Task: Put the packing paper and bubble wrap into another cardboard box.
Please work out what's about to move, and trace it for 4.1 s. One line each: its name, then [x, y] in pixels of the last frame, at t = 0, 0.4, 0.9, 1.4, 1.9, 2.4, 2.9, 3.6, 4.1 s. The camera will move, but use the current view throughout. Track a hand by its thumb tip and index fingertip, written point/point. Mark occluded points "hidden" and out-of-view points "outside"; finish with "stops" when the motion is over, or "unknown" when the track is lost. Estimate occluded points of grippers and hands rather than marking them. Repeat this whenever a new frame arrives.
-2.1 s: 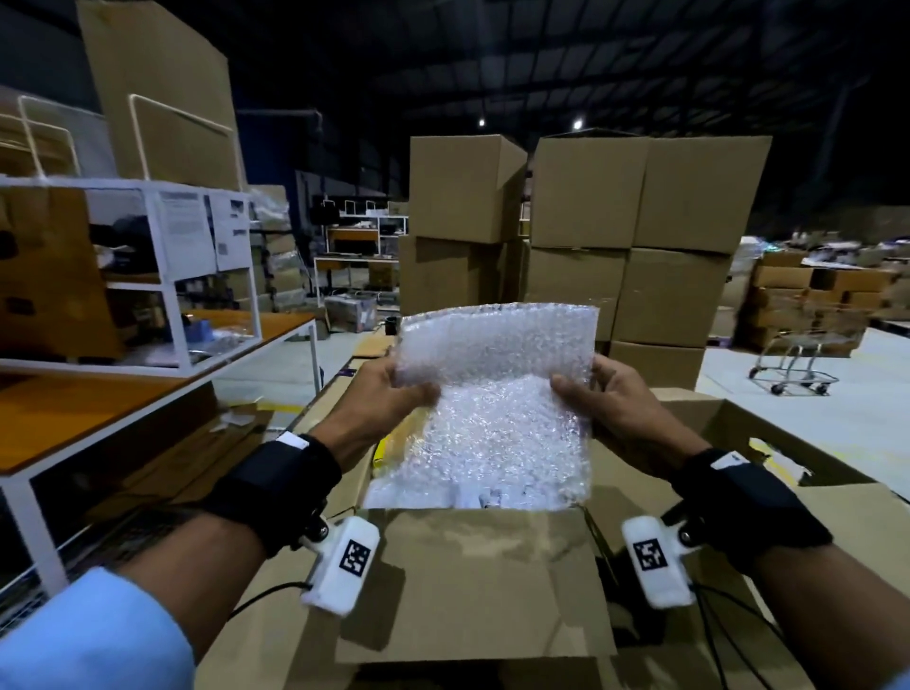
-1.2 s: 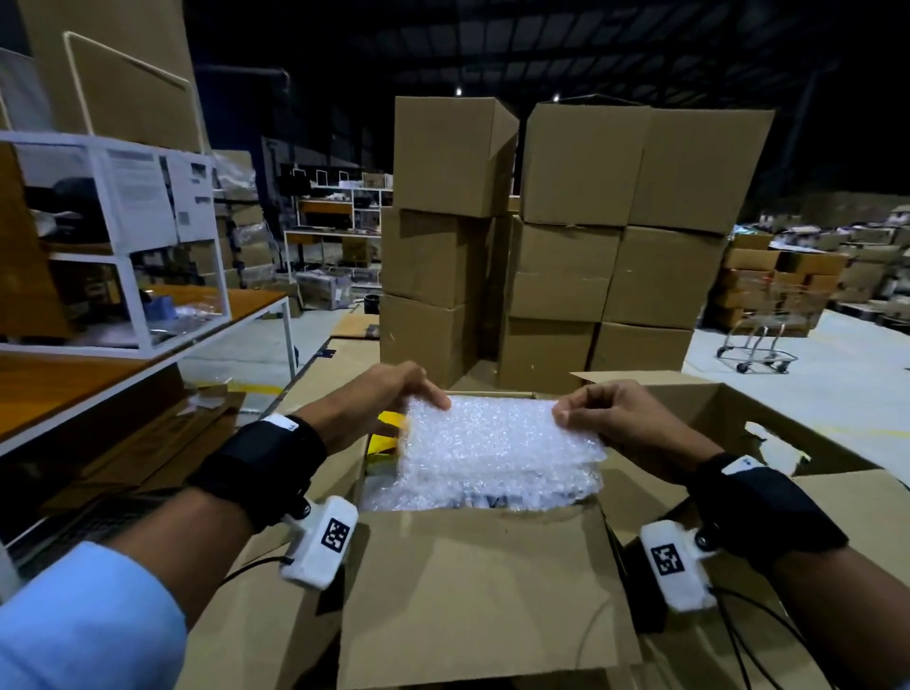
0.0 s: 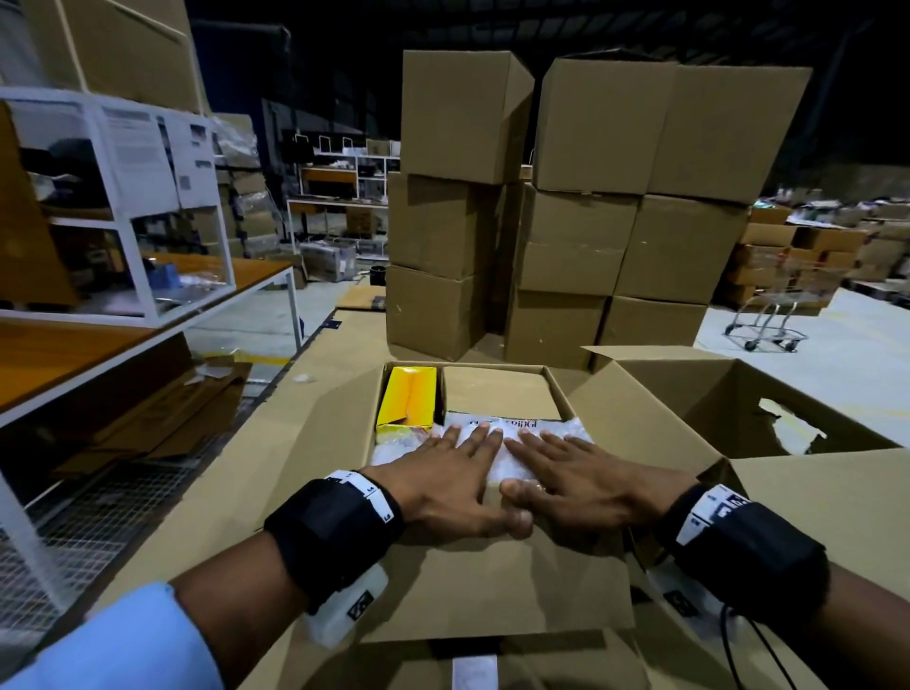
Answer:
bubble wrap sheet: [498, 455] [498, 445] [496, 450] [499, 450] [488, 449] [510, 452] [507, 455] [479, 441] [469, 439]
left hand: [530, 519]/[502, 431] [529, 520]/[513, 442] [522, 518]/[509, 442] [524, 513]/[514, 443] [531, 528]/[514, 445] [496, 439]/[475, 466] [543, 499]/[505, 441] [533, 519]/[512, 458] [518, 475]/[496, 473]
right hand: [507, 488]/[507, 438] [490, 454]/[494, 429] [506, 435]/[511, 465] [504, 463]/[504, 475] [518, 462]/[513, 494] [552, 472]/[510, 423] [552, 467]/[502, 427] [557, 445]/[528, 451] [537, 452]/[512, 456]

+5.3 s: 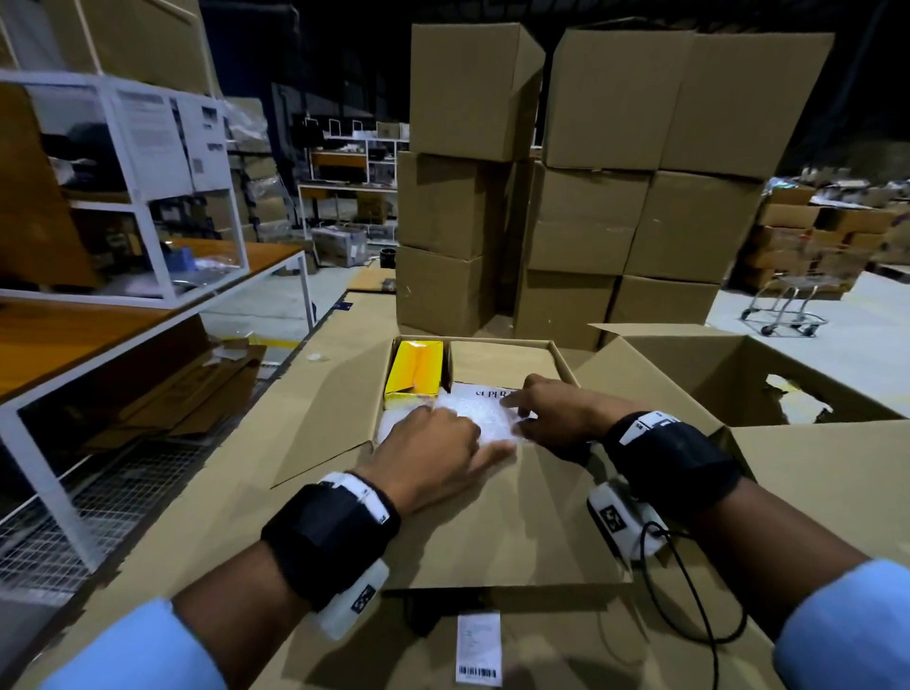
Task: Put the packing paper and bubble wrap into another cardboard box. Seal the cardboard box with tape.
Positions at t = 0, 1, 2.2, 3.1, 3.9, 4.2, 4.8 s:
bubble wrap sheet: [469, 414] [469, 414] [464, 403] [396, 388] [400, 394] [370, 401] [370, 401]
small cardboard box: [486, 481] [486, 481] [486, 481] [400, 461] [371, 462] [375, 461] [358, 473]
left hand: [507, 446]/[460, 453] [472, 446]/[451, 407] [490, 435]/[468, 399] [436, 425]/[433, 389] [414, 421]/[395, 400] [366, 413]/[342, 385] [377, 420]/[345, 371]
right hand: [516, 429]/[511, 423] [510, 412]/[506, 398] [516, 428]/[528, 383] [429, 415]/[418, 354] [430, 349]/[419, 346] [406, 402]/[417, 413] [390, 432]/[421, 388]

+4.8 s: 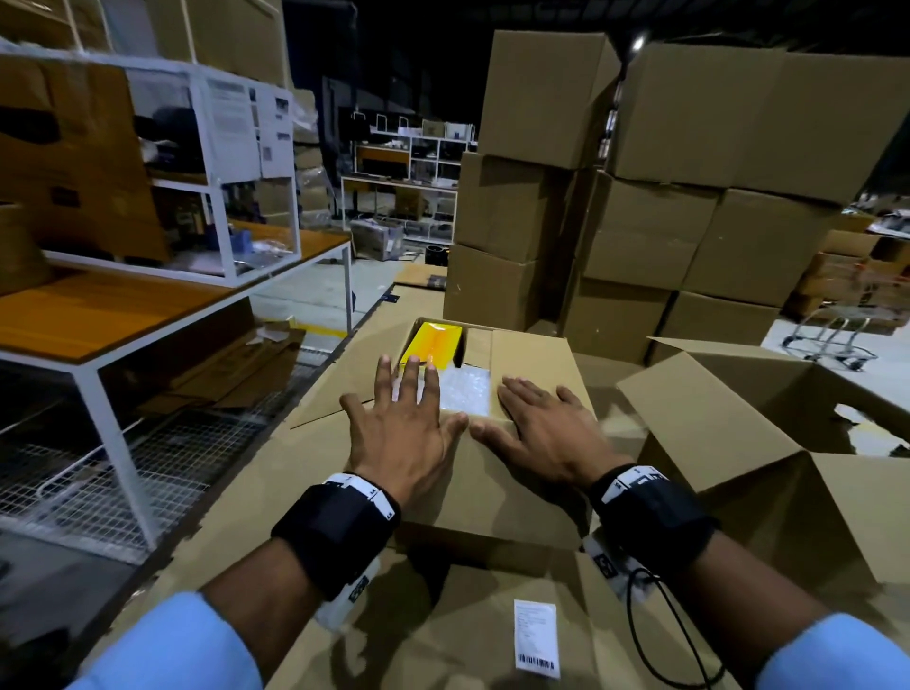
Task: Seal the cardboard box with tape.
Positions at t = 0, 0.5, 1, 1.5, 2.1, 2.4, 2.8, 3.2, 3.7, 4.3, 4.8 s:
small cardboard box: [476, 455] [468, 453] [472, 451] [473, 451] [493, 454] [500, 451] [494, 442] [493, 434] [489, 427] [491, 428] [507, 439]
left hand: [463, 410]/[431, 361] [460, 418]/[448, 360] [471, 430]/[510, 382] [470, 394]/[470, 374] [481, 383]/[497, 381] [480, 392]/[491, 365] [486, 366]/[481, 343] [489, 343]/[492, 328] [488, 345]/[495, 287] [469, 354]/[478, 342] [477, 378]/[486, 357]
right hand: [478, 422]/[498, 384] [477, 423]/[497, 385] [479, 421]/[508, 373] [521, 407]/[514, 393] [534, 398]/[537, 393] [518, 389]/[505, 363] [510, 406]/[497, 373] [512, 405]/[498, 371] [513, 406]/[498, 372] [509, 399]/[507, 368] [548, 390]/[551, 364]

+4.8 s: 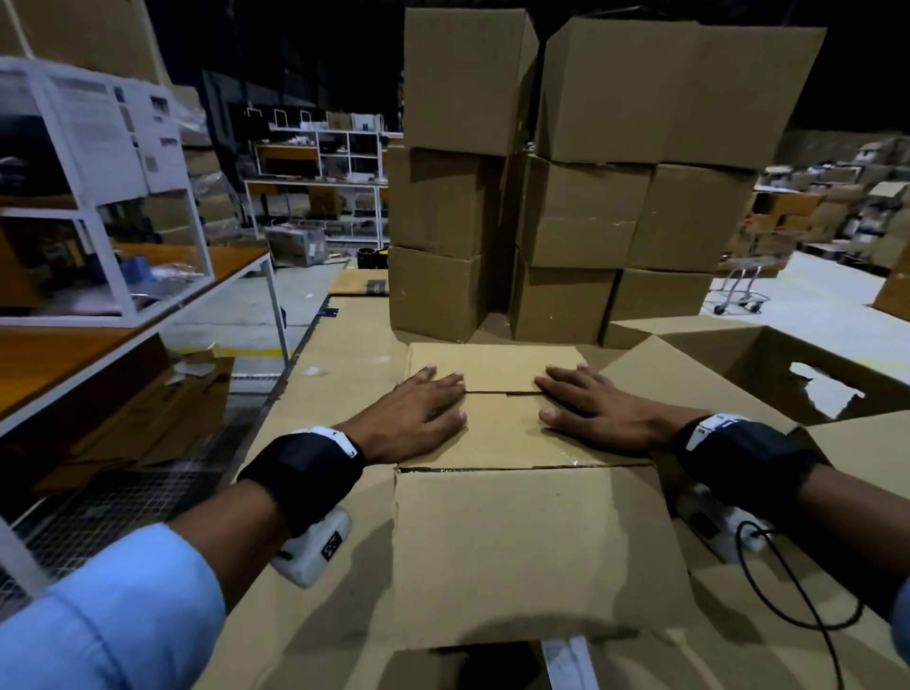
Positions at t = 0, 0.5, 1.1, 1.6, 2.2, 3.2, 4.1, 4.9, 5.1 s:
left hand: [463, 415]/[464, 386] [477, 435]/[468, 389] [465, 425]/[460, 390] [412, 354]/[435, 396] [443, 398]/[443, 383] [528, 426]/[514, 391] [531, 427]/[511, 389] [530, 425]/[518, 388] [530, 424]/[519, 390]
right hand: [546, 419]/[535, 381] [569, 435]/[545, 406] [675, 522]/[640, 443] [606, 415]/[636, 332] [564, 421]/[541, 388] [527, 424]/[513, 392] stops

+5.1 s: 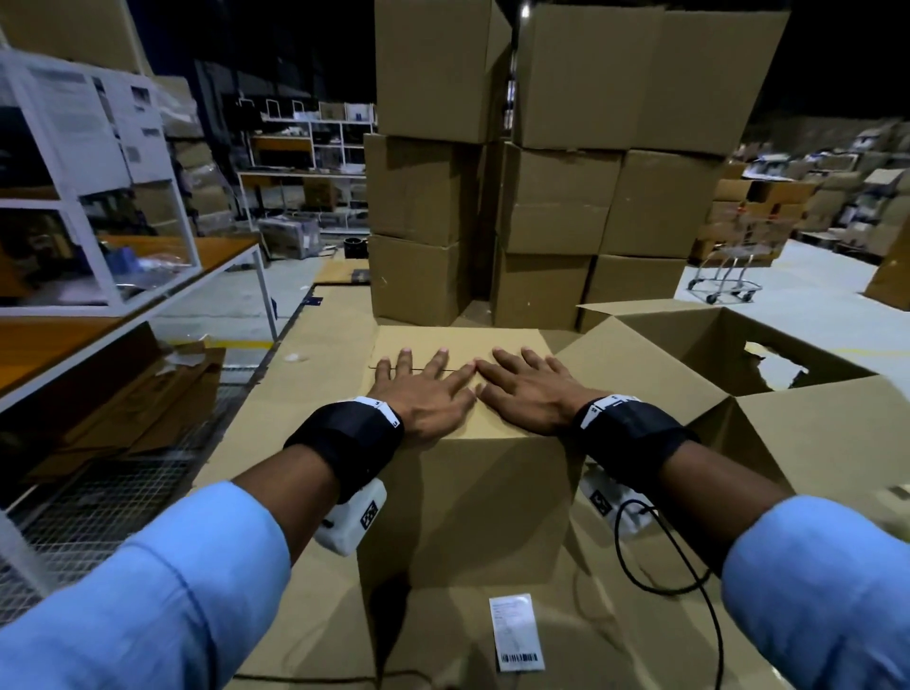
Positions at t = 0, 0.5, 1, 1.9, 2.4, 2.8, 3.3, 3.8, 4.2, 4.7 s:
roll of clear tape: hidden outside outside outside outside outside outside [664, 350] [489, 286] [411, 278]
left hand: [477, 389]/[472, 359] [611, 426]/[609, 360] [885, 560]/[879, 489] outside outside outside [750, 467]/[762, 357] [536, 393]/[549, 284] [461, 275]/[456, 270] [425, 271]/[420, 270]
right hand: [478, 387]/[474, 360] [600, 398]/[593, 353] outside outside outside outside [878, 562]/[840, 417] [618, 355]/[585, 287] [482, 339]/[487, 259] [451, 344]/[455, 265]

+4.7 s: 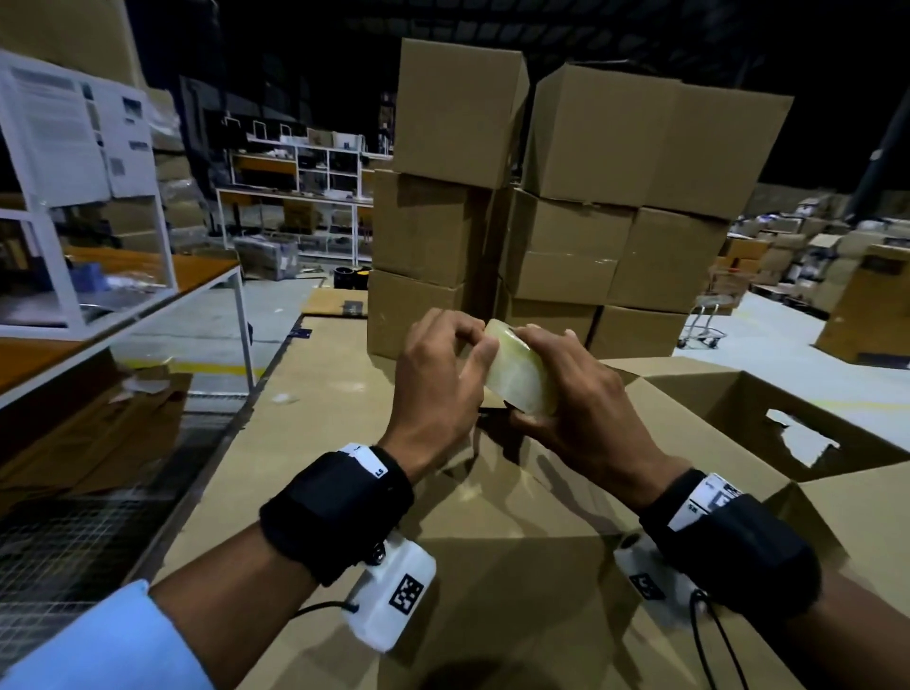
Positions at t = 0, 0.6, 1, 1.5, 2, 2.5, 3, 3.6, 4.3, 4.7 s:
roll of clear tape: [520, 370] [523, 375] [517, 381] [534, 397] [546, 406] [538, 396] [513, 437] [513, 461] [511, 461] [491, 360]
left hand: [489, 340]/[484, 339] [493, 356]/[482, 345] [488, 367]/[485, 360] [506, 360]/[495, 368] [496, 346]/[489, 354] [457, 304]/[459, 315] [434, 356]/[431, 367] [396, 383]/[392, 392] [385, 410]/[389, 412] [362, 367]/[368, 362]
right hand: [508, 421]/[519, 334] [508, 429]/[524, 337] [485, 424]/[523, 339] [506, 443]/[532, 351] [522, 454]/[546, 360] [526, 463]/[547, 360] [537, 492]/[527, 451] [543, 436]/[529, 457] [530, 441]/[540, 440] [516, 366]/[509, 323]

